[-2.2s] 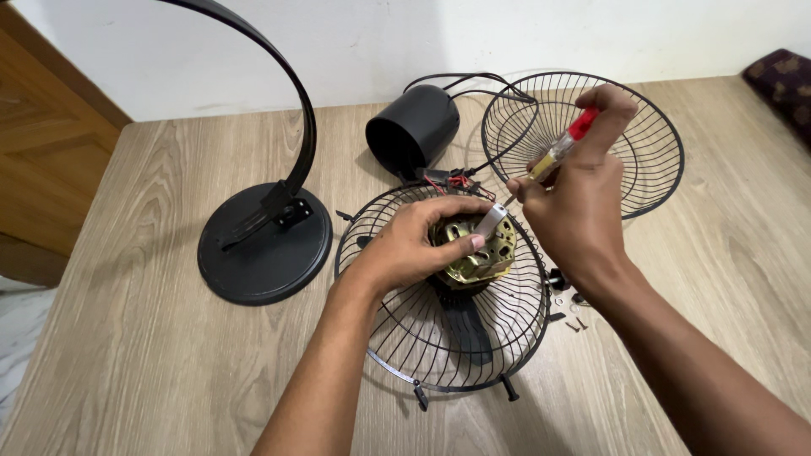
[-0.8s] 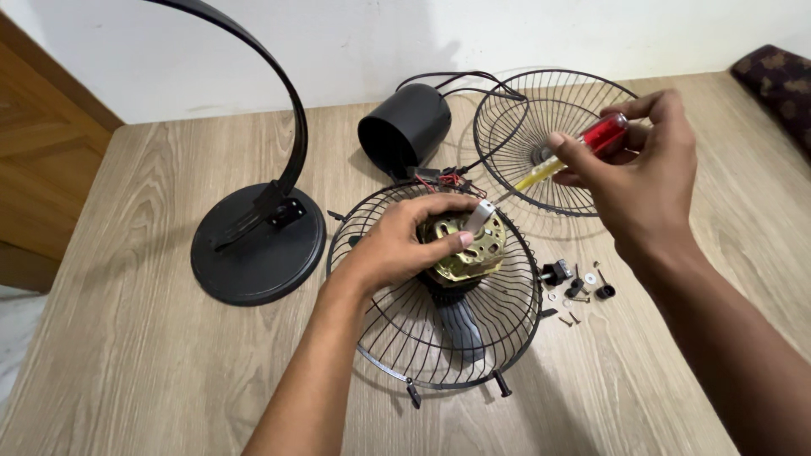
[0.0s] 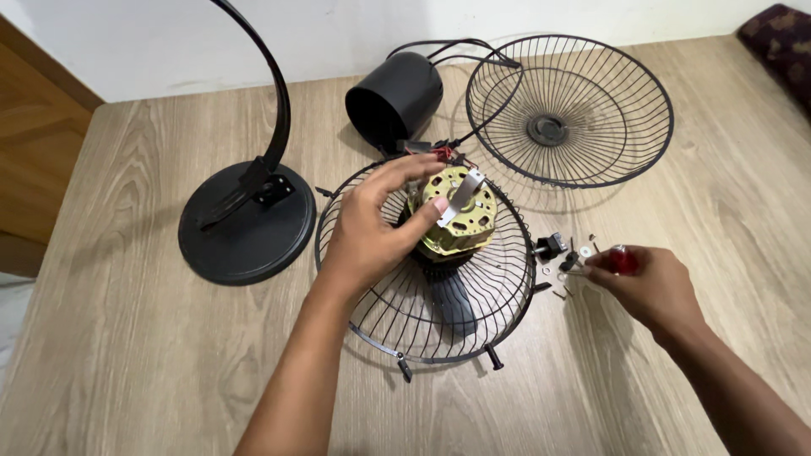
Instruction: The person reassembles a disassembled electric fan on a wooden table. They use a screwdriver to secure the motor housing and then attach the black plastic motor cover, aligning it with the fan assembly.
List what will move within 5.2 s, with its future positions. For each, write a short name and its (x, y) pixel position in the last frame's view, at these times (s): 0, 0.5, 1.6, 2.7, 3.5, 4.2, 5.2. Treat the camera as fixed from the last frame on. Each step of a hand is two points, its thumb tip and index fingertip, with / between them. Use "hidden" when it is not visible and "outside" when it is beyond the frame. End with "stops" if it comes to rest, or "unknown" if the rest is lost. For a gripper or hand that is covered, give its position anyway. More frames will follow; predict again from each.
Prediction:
screwdriver with red and yellow handle: (613, 261) (625, 270) (625, 215) (535, 204) (508, 208) (497, 218) (498, 216)
fan motor with wire grille and blades: (433, 246) (434, 246) (437, 248) (413, 248) stops
left hand: (445, 206)/(439, 166) (435, 218)/(427, 193) (439, 219)/(430, 191) (432, 222)/(425, 204) (433, 225)/(424, 209) stops
right hand: (590, 273)/(594, 266) (597, 285)/(605, 276) (599, 220)/(609, 215) (485, 208)/(485, 194) (466, 212)/(471, 188) (452, 221)/(459, 205) (450, 222)/(454, 206)

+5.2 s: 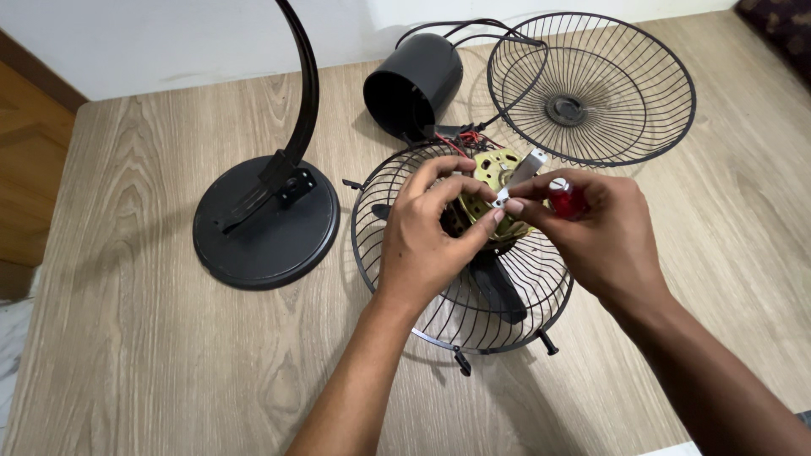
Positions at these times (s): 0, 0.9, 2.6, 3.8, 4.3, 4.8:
screwdriver with red and yellow handle: (565, 198) (556, 201) (596, 140) (559, 127) (565, 123) (574, 123)
right hand: (513, 207)/(514, 191) (514, 212)/(508, 197) (606, 122)/(640, 84) (541, 123)/(612, 48) (579, 107)/(626, 33) (554, 125)/(623, 43)

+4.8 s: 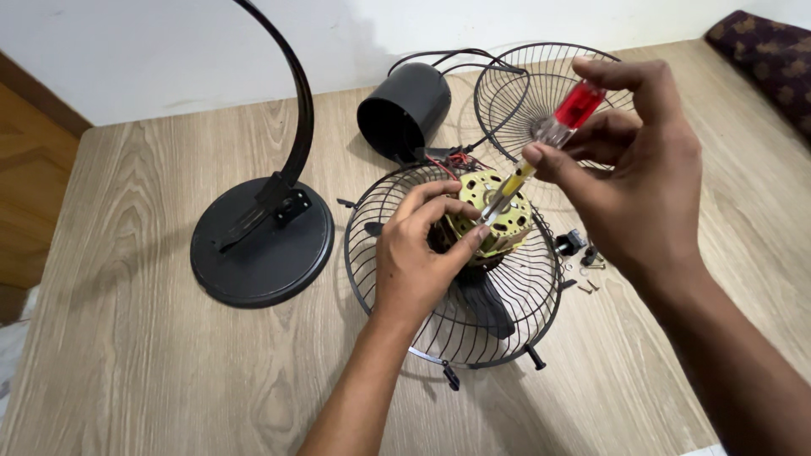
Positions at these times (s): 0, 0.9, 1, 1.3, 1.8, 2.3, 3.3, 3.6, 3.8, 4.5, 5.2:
screwdriver with red and yellow handle: (545, 147) (548, 149) (548, 147) (541, 149) (535, 149) (538, 149) (533, 150) (535, 151) (528, 146) (542, 152) (534, 146)
right hand: (528, 149)/(583, 77) (548, 147)/(582, 84) (551, 136)/(596, 69) (527, 144)/(581, 78) (535, 149)/(573, 78) (544, 142)/(583, 90) (533, 132)/(574, 78) (541, 135)/(577, 81) (544, 131)/(562, 80) (549, 132)/(596, 84) (550, 142)/(581, 87)

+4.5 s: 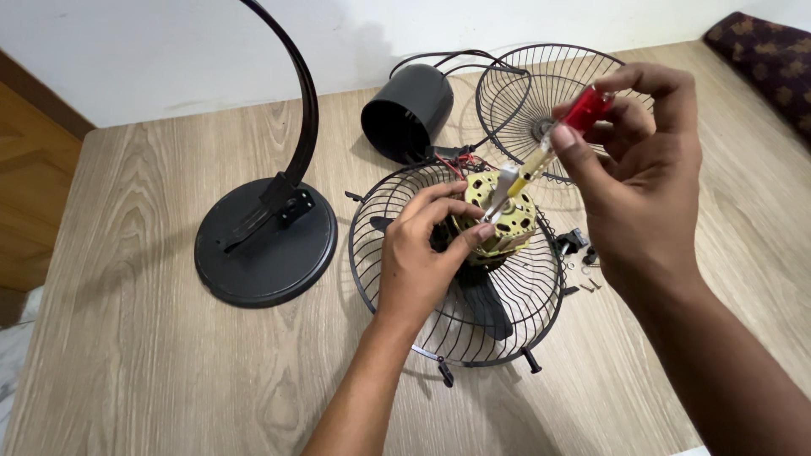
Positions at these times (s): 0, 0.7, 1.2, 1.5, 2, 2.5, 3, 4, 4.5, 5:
right hand: (556, 130)/(604, 82) (557, 139)/(588, 85) (570, 136)/(599, 76) (575, 138)/(583, 81) (566, 139)/(599, 73) (537, 127)/(588, 82) (526, 131)/(589, 84) (556, 130)/(604, 83) (567, 141)/(611, 101) (576, 142)/(602, 88)

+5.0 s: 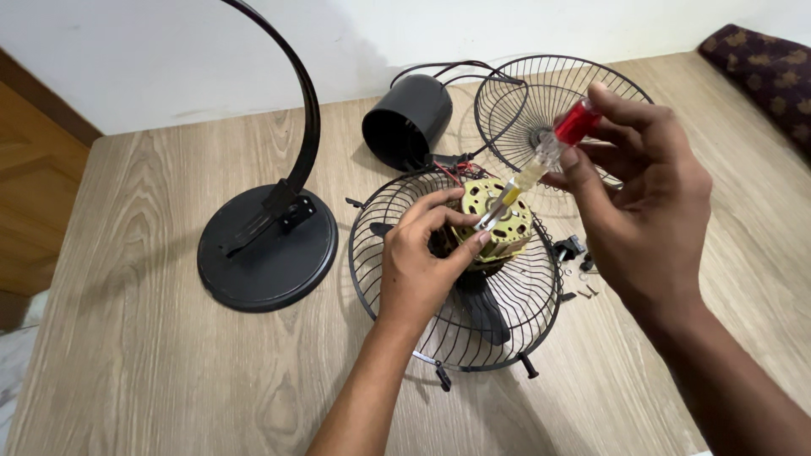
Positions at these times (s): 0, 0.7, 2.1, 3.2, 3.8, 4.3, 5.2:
screwdriver with red and yellow handle: (541, 162) (543, 167) (542, 166) (545, 166) (547, 163) (554, 173) (552, 174)
right hand: (568, 153)/(591, 102) (557, 155)/(598, 114) (566, 159)/(599, 117) (566, 164)/(601, 111) (565, 160)/(602, 106) (570, 153)/(599, 114) (586, 162)/(606, 116)

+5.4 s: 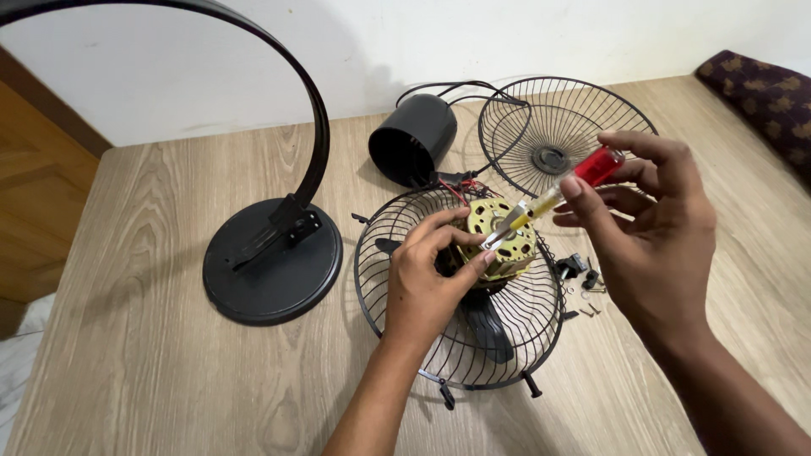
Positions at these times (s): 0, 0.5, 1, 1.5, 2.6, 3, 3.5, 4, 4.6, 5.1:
screwdriver with red and yellow handle: (558, 194) (555, 193) (552, 191) (555, 190) (551, 184) (568, 175) (553, 186) (544, 184) (552, 190) (566, 185)
right hand: (573, 184)/(605, 142) (567, 186)/(601, 138) (558, 180)/(594, 131) (557, 180)/(597, 133) (546, 177)/(598, 131) (573, 170)/(622, 116) (558, 183)/(597, 130) (548, 188)/(590, 130) (541, 179)/(609, 146) (568, 183)/(618, 135)

